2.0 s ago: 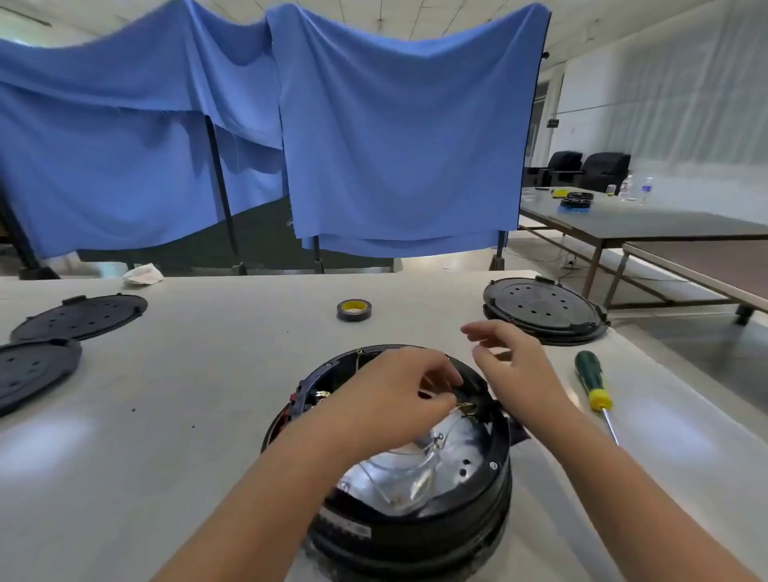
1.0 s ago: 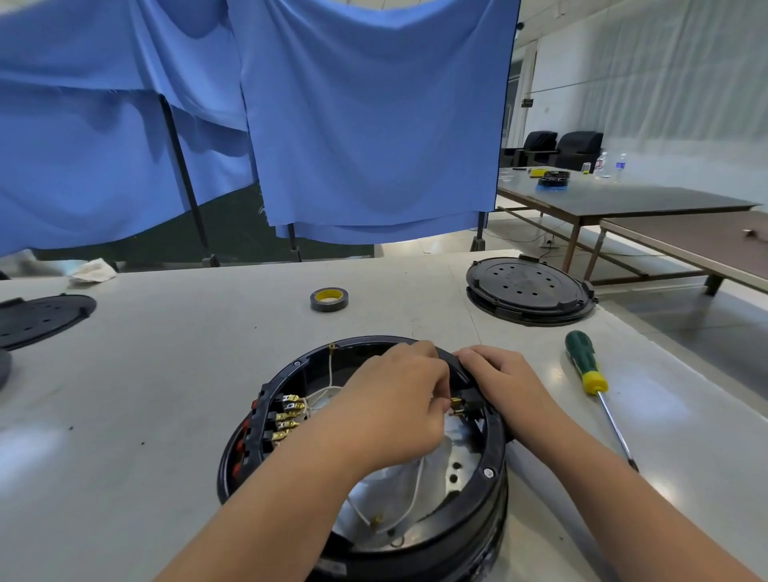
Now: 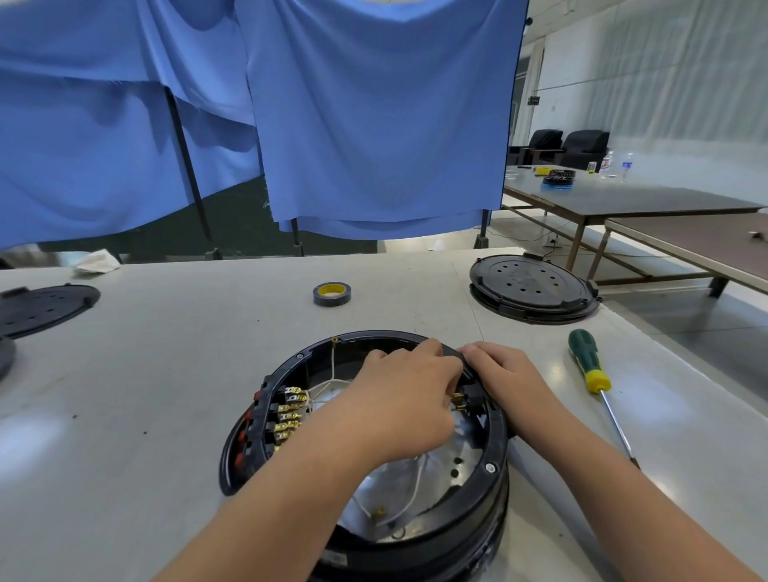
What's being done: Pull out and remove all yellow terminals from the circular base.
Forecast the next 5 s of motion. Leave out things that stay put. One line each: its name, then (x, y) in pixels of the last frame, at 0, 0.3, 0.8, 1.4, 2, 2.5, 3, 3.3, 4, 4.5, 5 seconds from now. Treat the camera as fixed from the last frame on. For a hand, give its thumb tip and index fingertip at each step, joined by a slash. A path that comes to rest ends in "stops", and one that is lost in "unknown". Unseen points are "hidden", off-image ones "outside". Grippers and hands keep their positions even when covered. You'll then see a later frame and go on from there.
black circular base: (367, 454) (367, 454) (367, 454) (367, 454) (367, 454) (356, 436) (354, 451) stops
white wire with yellow terminals: hidden hidden (437, 374) (424, 317) hidden hidden hidden hidden hidden hidden hidden
white wire with yellow terminals: hidden hidden hidden (418, 398) (418, 398) (418, 398) (429, 391) (433, 390) stops
left hand: (445, 392)/(448, 394) (446, 388)/(451, 391) (450, 347)/(450, 360) (421, 288)/(418, 293) (408, 375)/(401, 320) (402, 359)/(397, 319) (428, 388)/(434, 393) (430, 387)/(437, 392) (431, 377)/(429, 384) stops
right hand: (463, 347)/(455, 378) (461, 349)/(463, 381) (462, 344)/(461, 377) (434, 353)/(426, 341) (475, 351)/(460, 349) (456, 326)/(445, 323) (430, 345)/(414, 334) stops

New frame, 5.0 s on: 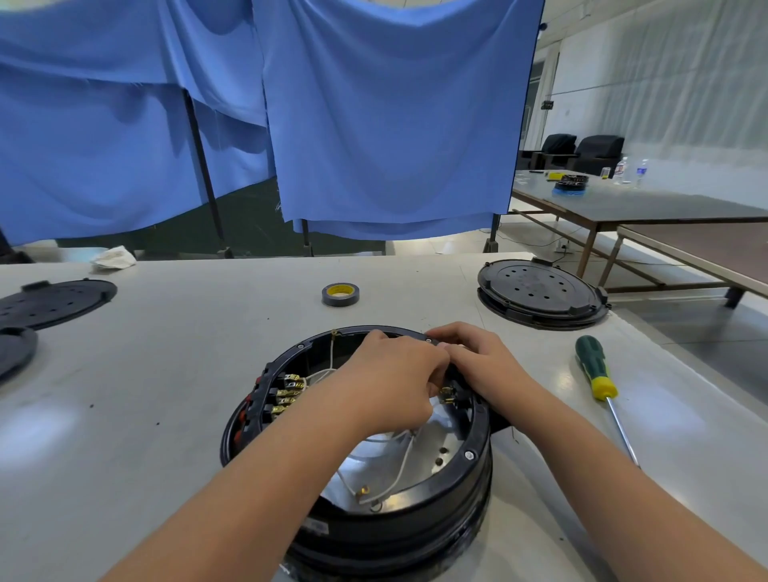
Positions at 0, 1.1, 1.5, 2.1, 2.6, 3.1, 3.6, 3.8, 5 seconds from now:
white wire with yellow terminals: (440, 391) (439, 391) (440, 390) (440, 390) (443, 391) (440, 390) (439, 391) (438, 393) (423, 351)
left hand: (432, 380)/(432, 384) (430, 380)/(433, 384) (439, 380)/(439, 383) (439, 378)/(418, 391) (442, 384)/(401, 406) (440, 381)/(399, 400) (437, 383)/(396, 401) (436, 385)/(398, 404) (409, 354)/(411, 379)

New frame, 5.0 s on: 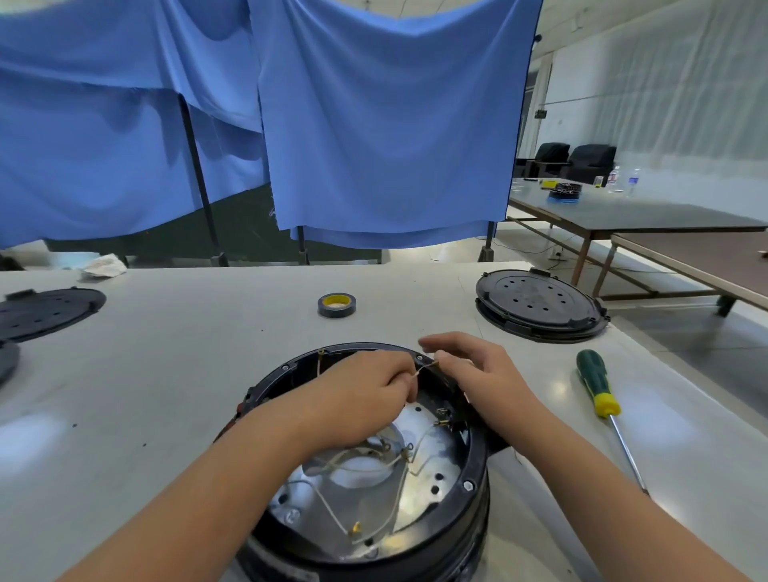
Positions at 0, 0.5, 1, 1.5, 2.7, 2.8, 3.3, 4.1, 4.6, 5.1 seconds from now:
black circular base: (358, 466) (358, 466) (358, 466) (358, 466) (354, 472) (356, 473) (374, 474) (372, 478) (386, 470) (387, 476)
white wire with yellow terminals: (422, 367) (415, 368) (438, 358) (473, 377) hidden hidden hidden hidden hidden hidden
white wire with yellow terminals: (404, 474) (404, 474) (404, 474) (404, 474) (382, 488) (390, 476) (409, 477) (430, 480) stops
left hand: (409, 371)/(411, 398) (402, 369)/(410, 394) (416, 371)/(416, 366) (423, 393)/(421, 403) (419, 426)/(415, 435) (420, 418)/(419, 426) (442, 406)/(436, 416) (330, 356)/(345, 351) (285, 368)/(307, 343) (289, 375)/(307, 355)
right hand: (437, 355)/(415, 346) (418, 371)/(420, 364) (442, 351)/(440, 354) (482, 376)/(483, 381) (432, 376)/(403, 350) (434, 375)/(404, 348) (440, 376)/(416, 340) (438, 374)/(417, 342) (442, 367)/(415, 345) (328, 374)/(317, 372)

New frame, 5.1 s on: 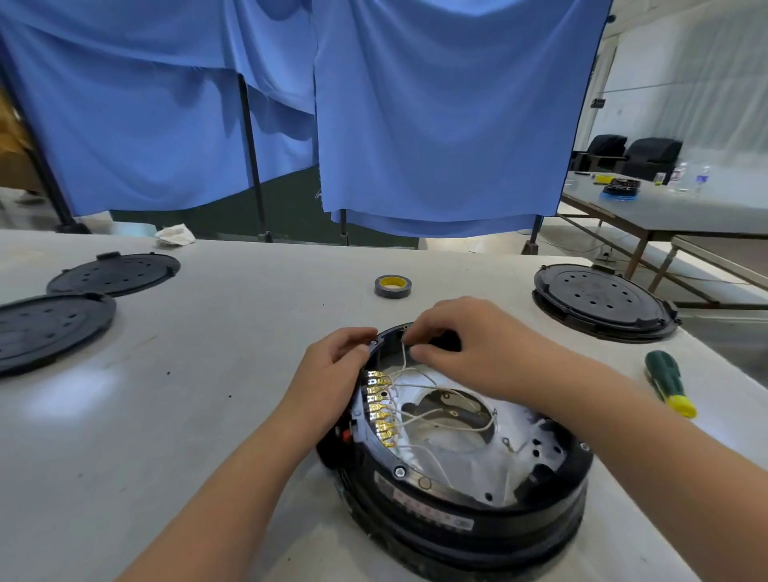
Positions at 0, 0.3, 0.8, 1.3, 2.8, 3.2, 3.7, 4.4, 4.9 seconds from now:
white wire with yellow terminals: (422, 386) (383, 385) (386, 380) (384, 382) (391, 385) (405, 376) (541, 256) (515, 326) (512, 326)
left hand: (363, 346)/(381, 329) (364, 345)/(387, 335) (360, 344)/(383, 332) (360, 345)/(386, 335) (373, 367)/(393, 338) (377, 368)/(395, 338) (372, 366)/(391, 338) stops
right hand: (409, 347)/(396, 344) (368, 373)/(368, 376) (383, 371)/(377, 382) (378, 374)/(372, 378) (382, 384)/(390, 385) (410, 369)/(409, 377) (532, 257)/(528, 261) (515, 326)/(510, 327) (538, 361)/(529, 363)

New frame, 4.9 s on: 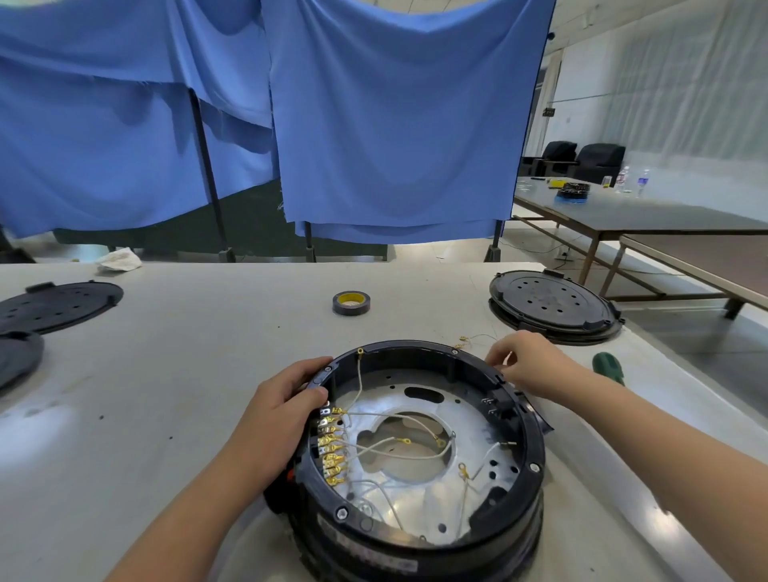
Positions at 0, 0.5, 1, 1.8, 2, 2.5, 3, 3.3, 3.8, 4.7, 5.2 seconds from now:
white wire with yellow terminals: (398, 455) (398, 455) (377, 449) (342, 440) (339, 439) (339, 439) (342, 438) (341, 436) (362, 426) (453, 310) (453, 343)
right hand: (493, 370)/(484, 374) (480, 334)/(473, 337) (323, 443)/(318, 441) (332, 442)/(328, 451) (328, 435)/(324, 445) (336, 437)/(327, 450) (337, 439)/(325, 447) (330, 431)/(309, 436) (360, 419)/(340, 429) (493, 294)/(492, 293) (487, 334)/(498, 335)

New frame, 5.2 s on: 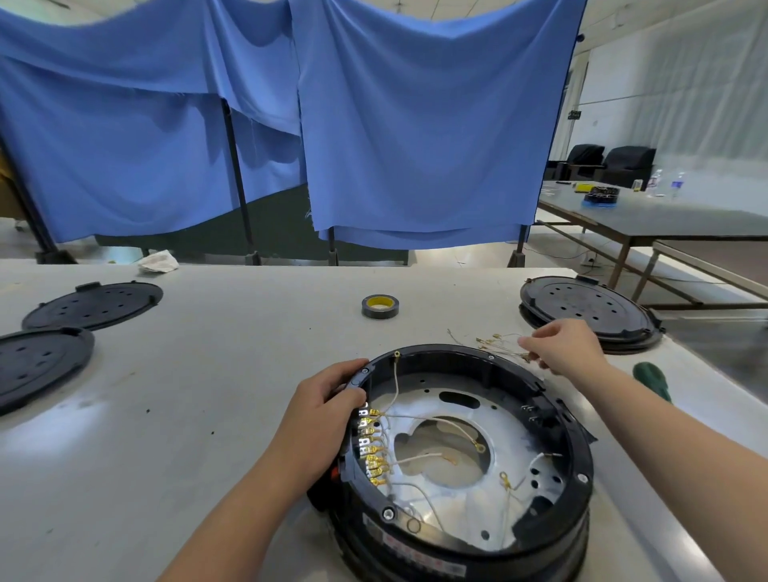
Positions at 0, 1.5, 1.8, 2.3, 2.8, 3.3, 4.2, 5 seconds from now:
black circular base: (456, 466) (462, 475) (462, 476) (462, 477) (457, 477) (447, 479) stops
white wire with yellow terminals: (415, 457) (387, 458) (386, 463) (388, 463) (486, 374) (546, 334) (530, 363) (530, 363)
left hand: (359, 390)/(381, 361) (355, 410)/(365, 341) (354, 410)/(369, 340) (356, 409)/(369, 337) (351, 404)/(375, 350) (349, 398)/(376, 348) (349, 397)/(353, 343) (347, 395)/(360, 351)
right hand: (521, 341)/(532, 342) (382, 459)/(389, 473) (385, 467)/(391, 478) (386, 462)/(378, 466) (446, 353)/(442, 357) (530, 310)/(530, 308) (379, 360)/(371, 358) (364, 407)/(364, 411)

